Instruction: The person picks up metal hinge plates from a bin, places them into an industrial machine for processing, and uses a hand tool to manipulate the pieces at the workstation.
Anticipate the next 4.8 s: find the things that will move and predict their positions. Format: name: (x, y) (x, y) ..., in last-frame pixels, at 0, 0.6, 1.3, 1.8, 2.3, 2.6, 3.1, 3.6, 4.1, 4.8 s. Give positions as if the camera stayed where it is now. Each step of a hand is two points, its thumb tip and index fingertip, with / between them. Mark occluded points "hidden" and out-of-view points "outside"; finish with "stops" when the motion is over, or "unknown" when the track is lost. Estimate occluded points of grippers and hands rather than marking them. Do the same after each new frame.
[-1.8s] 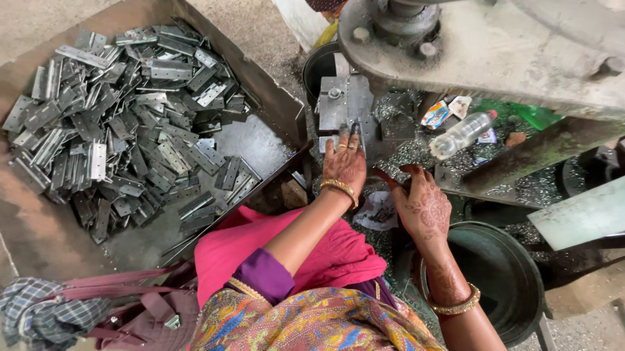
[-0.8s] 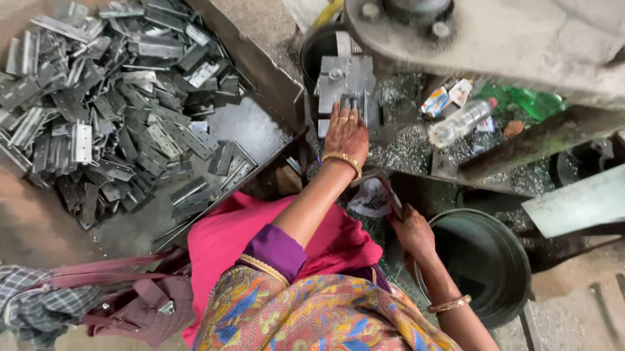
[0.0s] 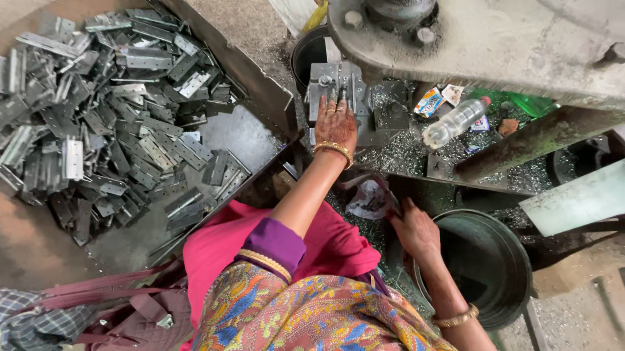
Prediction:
dark red curved machine lever: (390, 198) (391, 195) (393, 185) (393, 177) (392, 175) (390, 179) (396, 192) (386, 181) (382, 176) (384, 182)
steel hinge plate: (347, 91) (348, 92) (356, 88) (357, 84) (355, 84) (349, 78) (357, 73) (348, 90) stops
steel hinge plate: (215, 167) (215, 167) (215, 167) (215, 167) (215, 167) (215, 167) (215, 167) (218, 170) (222, 157) (342, 125)
left hand: (353, 113)/(346, 106) (354, 119)/(350, 108) (360, 110)/(352, 101) (364, 115)/(356, 103) (361, 110)/(355, 100) (358, 114)/(351, 107) (361, 100)/(353, 88) (235, 179)/(229, 169) (230, 164)/(231, 167) (351, 142)/(351, 133)
right hand: (388, 209)/(403, 199) (387, 203)/(404, 197) (393, 206)/(410, 197) (389, 191)/(407, 187) (391, 191)/(410, 183) (388, 201)/(405, 184) (393, 214)/(407, 210) (394, 191)/(412, 182) (393, 185)/(410, 185) (384, 198)/(403, 185)

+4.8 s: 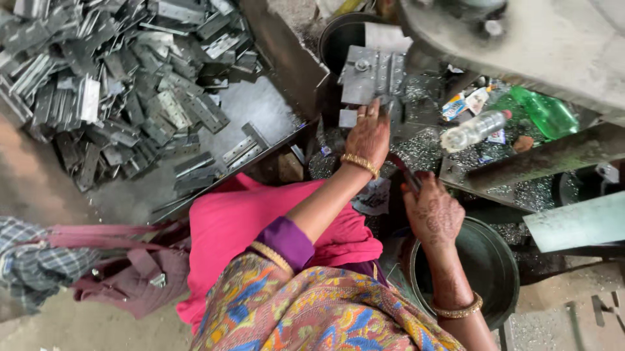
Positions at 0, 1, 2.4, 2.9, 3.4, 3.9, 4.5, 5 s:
steel hinge plate: (384, 105) (394, 93) (394, 83) (395, 72) hidden hidden (408, 98) (390, 102)
left hand: (380, 126)/(381, 118) (389, 115)/(383, 104) (379, 114)/(375, 106) (387, 100)/(383, 89) (386, 88)/(383, 80) (384, 101)/(385, 89) (401, 108)/(399, 95) (380, 123)/(374, 114)
right hand: (404, 188)/(425, 179) (408, 188)/(421, 173) (414, 195)/(420, 190) (418, 187)/(422, 185) (408, 199)/(425, 188) (413, 204)/(423, 194) (417, 172)/(419, 171) (412, 189)/(419, 173)

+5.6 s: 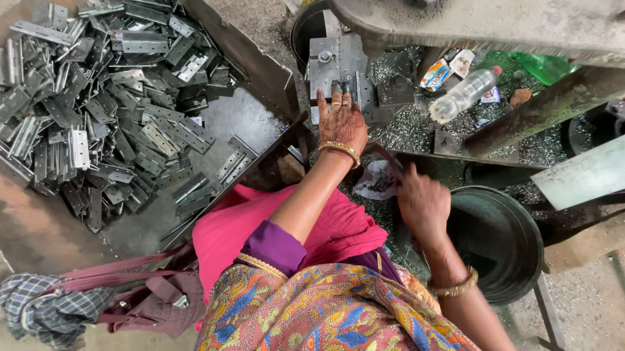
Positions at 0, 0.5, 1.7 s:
steel hinge plate: (354, 91) (355, 86) (354, 62)
left hand: (358, 116)/(351, 103) (358, 111)/(351, 99) (357, 91)/(352, 79)

